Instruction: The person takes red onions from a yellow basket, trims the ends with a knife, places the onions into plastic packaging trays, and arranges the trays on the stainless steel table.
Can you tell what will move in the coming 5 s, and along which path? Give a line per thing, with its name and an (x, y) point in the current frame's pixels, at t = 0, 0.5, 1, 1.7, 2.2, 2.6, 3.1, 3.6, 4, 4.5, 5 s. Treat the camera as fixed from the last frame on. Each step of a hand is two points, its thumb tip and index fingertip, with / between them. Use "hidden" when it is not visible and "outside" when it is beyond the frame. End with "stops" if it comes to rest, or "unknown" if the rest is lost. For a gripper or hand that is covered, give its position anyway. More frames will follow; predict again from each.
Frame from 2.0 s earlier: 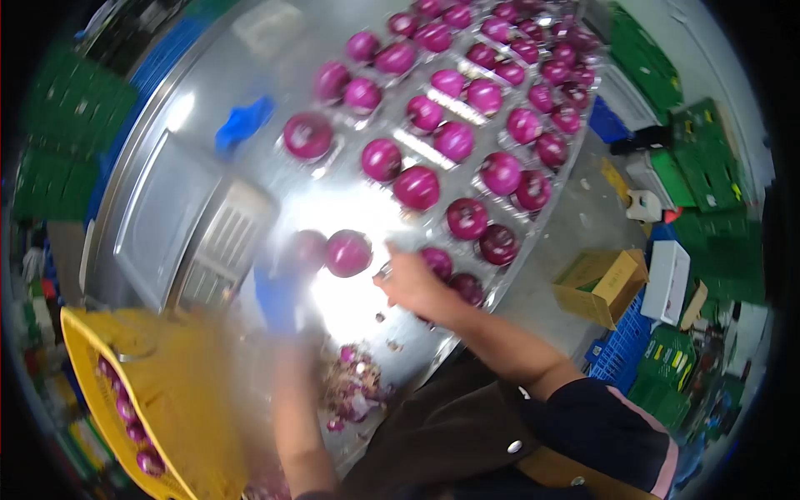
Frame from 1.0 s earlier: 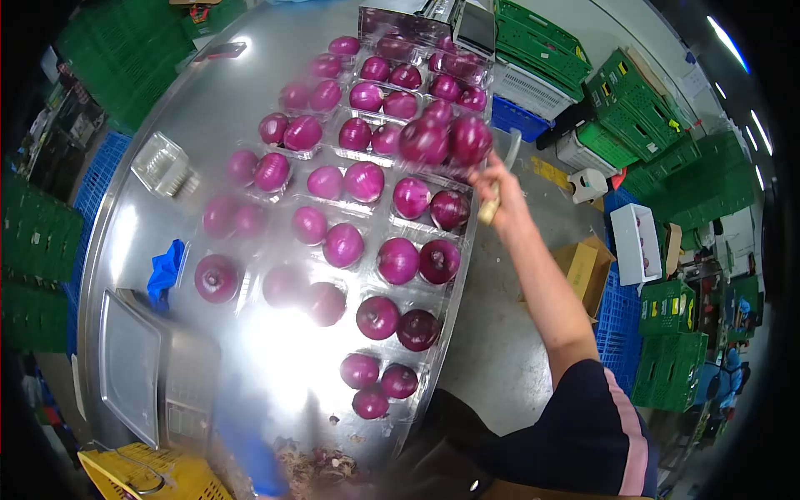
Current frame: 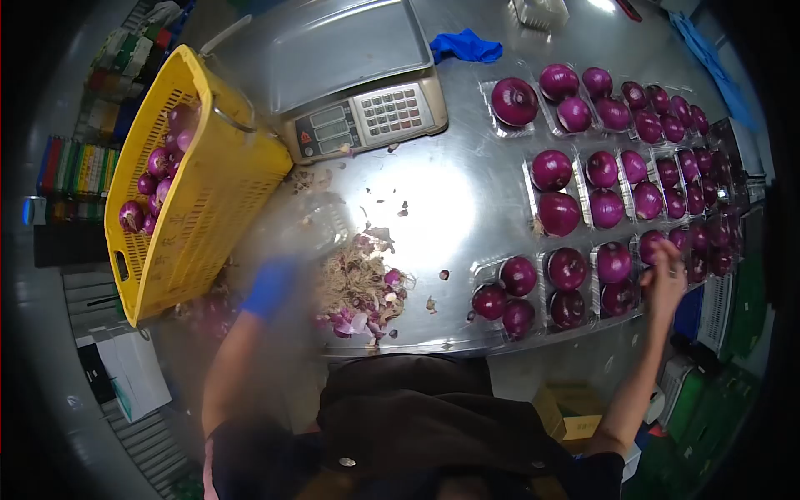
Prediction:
curved knife: (672, 267) (385, 263) (262, 309) (312, 291) (339, 281) (319, 278) (253, 348) (350, 339) (283, 374) (306, 358) (341, 338)
stack of clear plastic trays: (312, 227) (290, 237) (299, 236) stops
clear plastic tray: hidden hidden (347, 288) (446, 202) stops
red onion: hidden hidden hidden hidden hidden (126, 216) (252, 340) (277, 362) (281, 340) (292, 350) (272, 332)
left hand: (299, 270)/(304, 254) (252, 281)/(255, 274) (240, 325)/(247, 317) (171, 210)/(171, 187) (190, 225)/(183, 214) (115, 228)/(127, 213) (234, 362)/(244, 308) (265, 388)/(277, 331) (278, 374)/(289, 330) (252, 329)/(306, 344) (282, 368)/(241, 299)
right hand: (660, 250)/(661, 240) (388, 298)/(389, 279) (250, 333)/(249, 300) (400, 251)/(402, 221) (338, 286)/(338, 271) (318, 303)/(322, 290) (266, 363)/(295, 351) (356, 355)/(372, 361) (296, 383)/(326, 376) (318, 372)/(344, 364) (343, 364)/(352, 355)

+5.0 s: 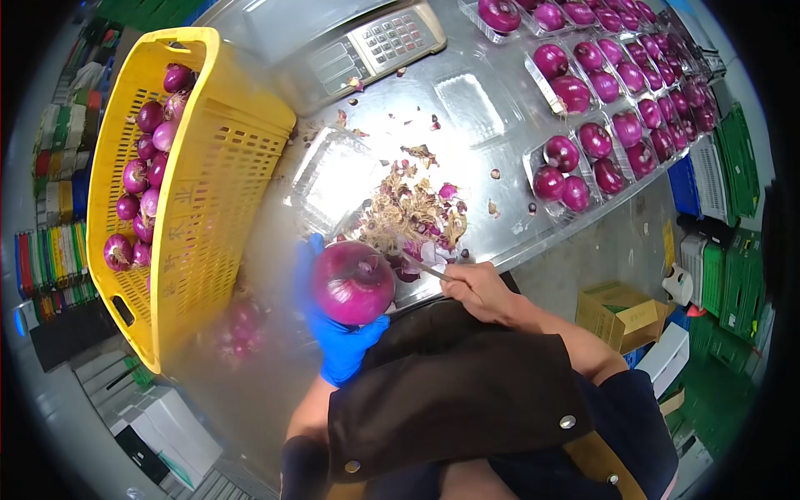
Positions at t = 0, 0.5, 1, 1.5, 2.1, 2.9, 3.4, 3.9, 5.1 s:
curved knife: (425, 267) (409, 32) outside (403, 37) (380, 228) (367, 328) (401, 330) (381, 322) (488, 125)
red onion: (352, 282) (390, 67) outside outside outside outside hidden hidden outside
red onion: hidden hidden hidden hidden (163, 177) (351, 342) (353, 305) (377, 326) (379, 39)
left hand: (392, 315)/(303, 249) (265, 242)/(218, 201) (103, 257)/(96, 244) (147, 233)/(143, 218) (179, 182)/(164, 167) (378, 371)/(364, 276) (298, 296)/(356, 268) (325, 306)/(385, 292) (379, 91)/(357, 72)
right hand: (440, 296)/(443, 282) (377, 84)/(384, 36) outside (398, 45)/(397, 40) (392, 250)/(391, 229) (405, 325)/(429, 295) (423, 332)/(451, 305) (407, 324)/(434, 297) outside

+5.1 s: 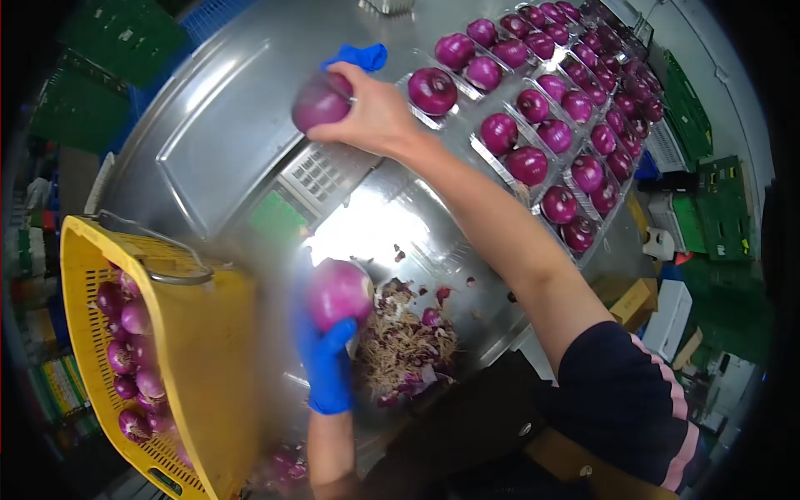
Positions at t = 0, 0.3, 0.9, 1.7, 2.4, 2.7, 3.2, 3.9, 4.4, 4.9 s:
curved knife: (461, 271) (467, 214) (471, 265) (668, 183) (663, 155) (643, 153) (393, 318) (404, 339) (493, 185) (432, 260)
clear plastic tray: (430, 213) (430, 213) (426, 227) (642, 143) (644, 125) (667, 129) hidden hidden hidden hidden
red onion: (322, 105) (464, 246) (452, 240) (663, 151) (654, 131) (673, 137) hidden hidden hidden hidden
red onion: (339, 295) (426, 201) (428, 206) (647, 126) (639, 109) (661, 116) hidden hidden hidden hidden
clear plastic tray: hidden hidden hidden hidden hidden hidden hidden (355, 325) (446, 186) (428, 210)
left hand: (353, 319)/(310, 265) (432, 221)/(404, 166) (362, 213)/(366, 201) (615, 160)/(609, 128) (546, 184)/(530, 159) (458, 204)/(456, 190) (350, 357)/(340, 354) (351, 405)/(351, 396) (160, 434)/(134, 417) (196, 411)/(180, 399)
right hand: (323, 138)/(342, 77) (454, 268)/(478, 217) (457, 281)/(462, 275) (657, 180)/(656, 171) (657, 139)/(654, 143) (626, 165)/(623, 165) (432, 341)/(426, 330) (388, 370)/(386, 331) (484, 203)/(489, 188) (415, 268)/(409, 246)

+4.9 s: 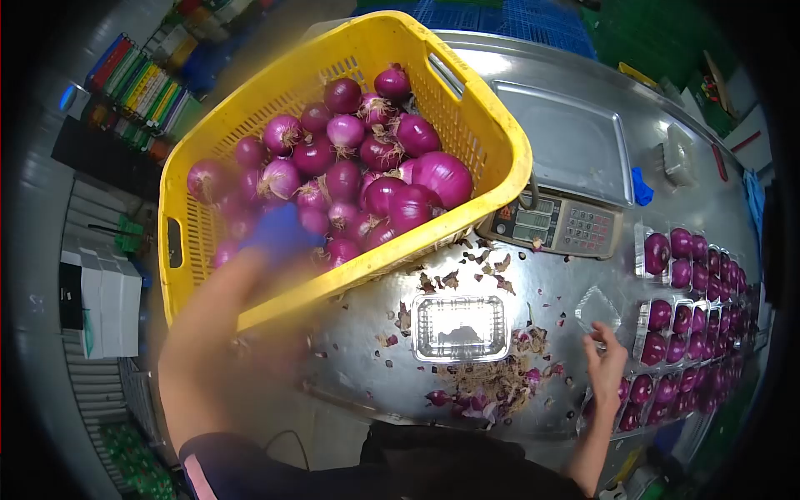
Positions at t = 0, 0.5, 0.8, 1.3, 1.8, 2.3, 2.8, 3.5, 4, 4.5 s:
curved knife: (600, 344) (547, 359) (469, 441) (500, 433) (472, 450) (506, 423) (559, 387) (554, 368) (513, 379) (502, 372)
red onion: hidden (288, 305) (440, 435) (456, 444) (443, 436) (453, 435) (591, 192) (567, 164) stops
left hand: (317, 247)/(308, 222) (232, 366)/(282, 220) (436, 468)/(460, 403) (459, 463)/(469, 413) (429, 422)/(466, 429) (447, 430)/(477, 417) (598, 219)/(587, 154) (515, 325)/(537, 288) (377, 212)/(386, 179) (387, 212)/(390, 169)
right hand: (589, 339)/(596, 324) (543, 392)/(548, 384) (491, 460)/(514, 443) (508, 447)/(512, 447) (481, 465)/(506, 456) (515, 435)/(508, 446) (556, 401)/(541, 412) (534, 389)/(534, 395) (493, 389)/(495, 395) (484, 382)/(486, 389)

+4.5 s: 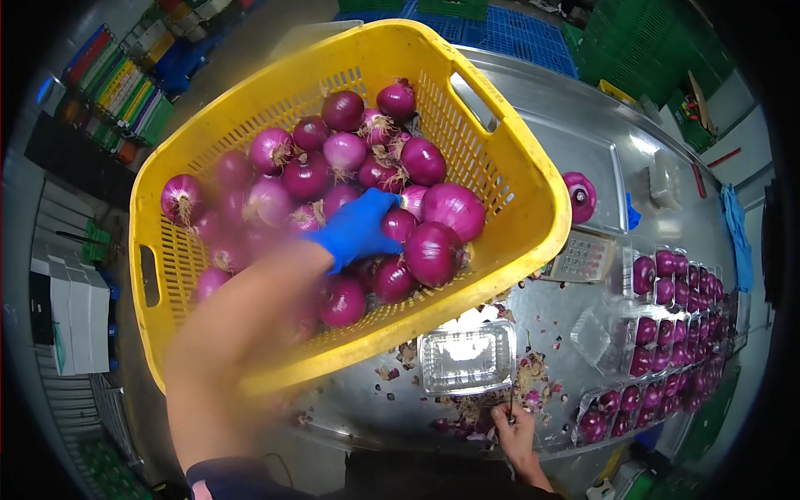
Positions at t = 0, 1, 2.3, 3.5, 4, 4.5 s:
curved knife: (511, 400) (495, 478) (516, 445) hidden (633, 341) (628, 340)
red onion: (575, 197) (575, 197) (575, 197) (597, 217) (610, 353) (598, 339)
red onion: (396, 226) (502, 490) (496, 487) (607, 358) (626, 346) (617, 342)
left hand: (397, 247)/(399, 199) outside/(502, 447) (467, 471)/(487, 452) (582, 378)/(552, 320) (598, 349)/(612, 313) (555, 320)/(563, 308)
right hand: (494, 411)/(496, 417) (509, 492)/(524, 475) (520, 460)/(520, 458) (597, 242)/(619, 211) (612, 366)/(634, 350) (616, 367)/(620, 358)

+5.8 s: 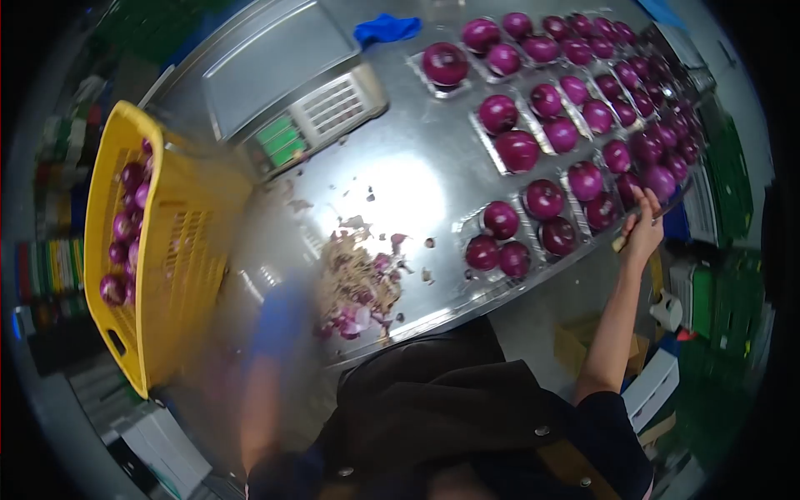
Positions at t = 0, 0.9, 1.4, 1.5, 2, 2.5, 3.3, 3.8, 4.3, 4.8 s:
curved knife: (638, 225) (299, 249) (291, 251) (311, 269) (461, 164) hidden hidden (248, 364) (304, 336) (287, 382)
clear plastic tray: (651, 167) (640, 184) stops
red onion: (646, 149) (632, 162) stops
clear plastic tray: hidden hidden (259, 272) (274, 255) (409, 142) (351, 161) (381, 173) (402, 180) stops
red onion: hidden hidden hidden hidden hidden (152, 323) (134, 313) (204, 355) (261, 376) (275, 353)
left hand: (308, 302)/(300, 275) (282, 293)/(265, 293) (268, 311)/(266, 299) (274, 306)/(270, 294) (130, 289)/(111, 269) (151, 332)/(141, 310) (138, 320)/(124, 304) (186, 367)/(196, 318) (242, 387)/(260, 337) (251, 353)/(281, 335)
right hand: (646, 196)/(646, 189) (318, 283)/(317, 273) (283, 296)/(293, 266) (287, 282)/(298, 255) (443, 169)/(451, 162) (388, 180)/(398, 149) (377, 203)/(390, 182) (256, 372)/(274, 347) (318, 348)/(340, 338) (303, 388)/(327, 366)

